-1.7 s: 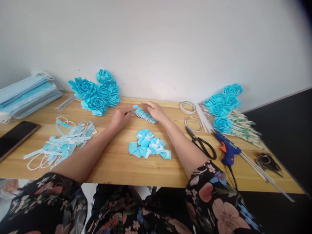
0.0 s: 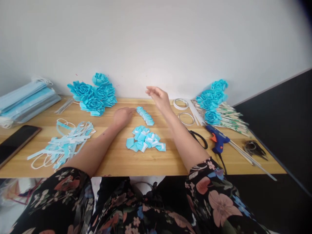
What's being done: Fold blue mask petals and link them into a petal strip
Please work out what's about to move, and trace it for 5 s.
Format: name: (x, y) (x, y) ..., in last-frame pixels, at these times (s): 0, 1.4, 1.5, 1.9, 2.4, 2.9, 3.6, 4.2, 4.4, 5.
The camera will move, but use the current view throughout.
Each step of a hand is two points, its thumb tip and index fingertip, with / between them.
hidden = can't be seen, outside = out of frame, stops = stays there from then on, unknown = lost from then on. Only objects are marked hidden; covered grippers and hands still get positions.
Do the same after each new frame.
thin white tape roll: (186, 119) (158, 120) (159, 120) (157, 119) (155, 121) (155, 118) (156, 122) (155, 117) (155, 115) (144, 105)
black scissors: (196, 138) (196, 138) (196, 138) (196, 138) (196, 138) (196, 138) (196, 138) (196, 138) (196, 138) (189, 135)
left hand: (131, 111)/(135, 108) (152, 126)/(155, 125) (152, 128)/(154, 127) (143, 122)/(144, 125) (148, 123)/(151, 127) (143, 120)/(147, 129) (146, 124)/(148, 131) (149, 120)/(148, 127) (148, 118)/(147, 126) (138, 106)/(144, 111)
right hand: (150, 91)/(146, 88) (166, 122)/(164, 124) (166, 121)/(163, 122) (168, 115)/(163, 113) (153, 119)/(152, 118) (162, 115)/(157, 119) (163, 119)/(158, 117) (171, 120)/(165, 114) (187, 132)/(183, 127) (193, 139)/(192, 132)

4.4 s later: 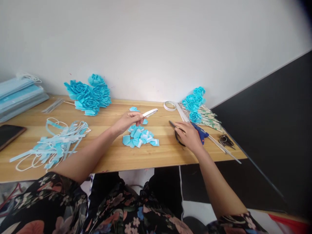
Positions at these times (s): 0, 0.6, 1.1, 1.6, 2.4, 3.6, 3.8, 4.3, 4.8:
thin white tape roll: (149, 114) (141, 105) (140, 105) (142, 106) (144, 109) (147, 109) (146, 109) (139, 110) (133, 99)
black scissors: (178, 133) (182, 132) (183, 116) (164, 114) (162, 118) (174, 124) (174, 125) (170, 132) (173, 125)
small white tape piece: hidden hidden hidden hidden hidden (157, 109) (149, 107) (122, 103) (121, 101)
left hand: (144, 116)/(143, 123) (136, 105)/(140, 110) (136, 107)/(141, 113) (135, 107)/(143, 117) (140, 115)/(143, 123) (138, 111)/(143, 107) (144, 119)/(145, 114) (123, 101)/(139, 114) (123, 99)/(133, 102)
right hand: (177, 128)/(172, 124) (181, 135)/(180, 129) (174, 123)/(163, 117) (162, 125)/(146, 125) (158, 124)/(145, 126) (166, 127)/(163, 119) (165, 129)/(159, 123) (169, 139)/(153, 134) (164, 130)/(162, 119)

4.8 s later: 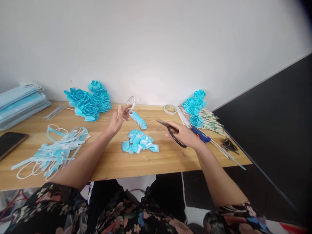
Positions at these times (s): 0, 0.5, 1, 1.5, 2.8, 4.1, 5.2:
thin white tape roll: (131, 105) (140, 121) (155, 115) stops
small white tape piece: (120, 107) (125, 113) (122, 110) (137, 128) (139, 128) (134, 138) (139, 142)
left hand: (121, 106)/(132, 107) (128, 111)/(140, 123) (122, 108)/(133, 105) (140, 127)/(142, 109) (141, 129)/(145, 112) (139, 139)/(148, 113) (142, 144)/(150, 116)
right hand: (163, 135)/(161, 124) (151, 117)/(143, 114) (153, 117)/(153, 118) (141, 121)/(135, 122) (144, 127)/(139, 130) (135, 135)/(136, 134) (140, 140)/(143, 141)

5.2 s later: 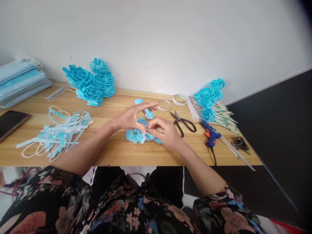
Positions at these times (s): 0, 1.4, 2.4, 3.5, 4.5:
small white tape piece: (145, 132) (149, 92) (138, 100) stops
left hand: (148, 135)/(159, 105) (130, 101)/(134, 102) (131, 104)/(136, 103) stops
right hand: (146, 130)/(149, 131) (153, 92)/(154, 88) (140, 98)/(140, 95) (141, 100)/(139, 96) (151, 95)/(146, 92)

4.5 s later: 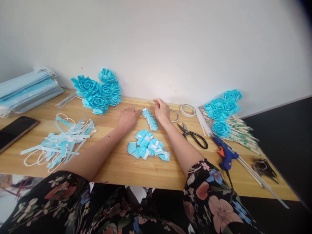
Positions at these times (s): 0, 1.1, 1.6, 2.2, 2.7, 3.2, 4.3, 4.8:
right hand: (157, 104)/(152, 101) (147, 108)/(147, 111) (147, 107)/(148, 110) (147, 110)/(147, 110) (151, 109)/(143, 109) (152, 109)/(146, 110) (150, 108)/(146, 107) (147, 109)/(146, 110)

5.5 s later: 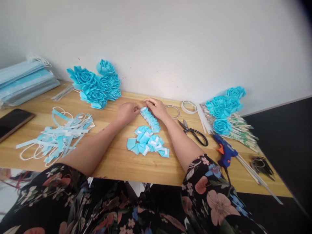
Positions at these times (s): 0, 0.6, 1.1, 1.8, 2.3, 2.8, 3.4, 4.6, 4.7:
linked blue petal strip: (151, 120) (150, 119) (149, 115) (148, 118) (148, 119) (146, 112) (147, 111) (148, 117) (148, 117)
small white tape piece: (143, 109) (142, 105) (143, 102) (143, 105) (143, 106) (140, 100) (142, 101) hidden hidden
left hand: (138, 109)/(139, 110) (142, 106)/(140, 109) (139, 104)/(139, 107) (141, 106)/(140, 108) (140, 107)/(140, 109) (137, 101)/(136, 105) (132, 100)/(135, 98) (148, 112)/(147, 114) (153, 118)/(150, 121)
right hand: (147, 102)/(143, 102) (143, 105)/(139, 100) (146, 103)/(142, 97) (143, 107)/(139, 100) (143, 107)/(139, 101) (146, 104)/(143, 99) (152, 99)/(148, 97) (173, 151)/(168, 144) (168, 157)/(166, 148)

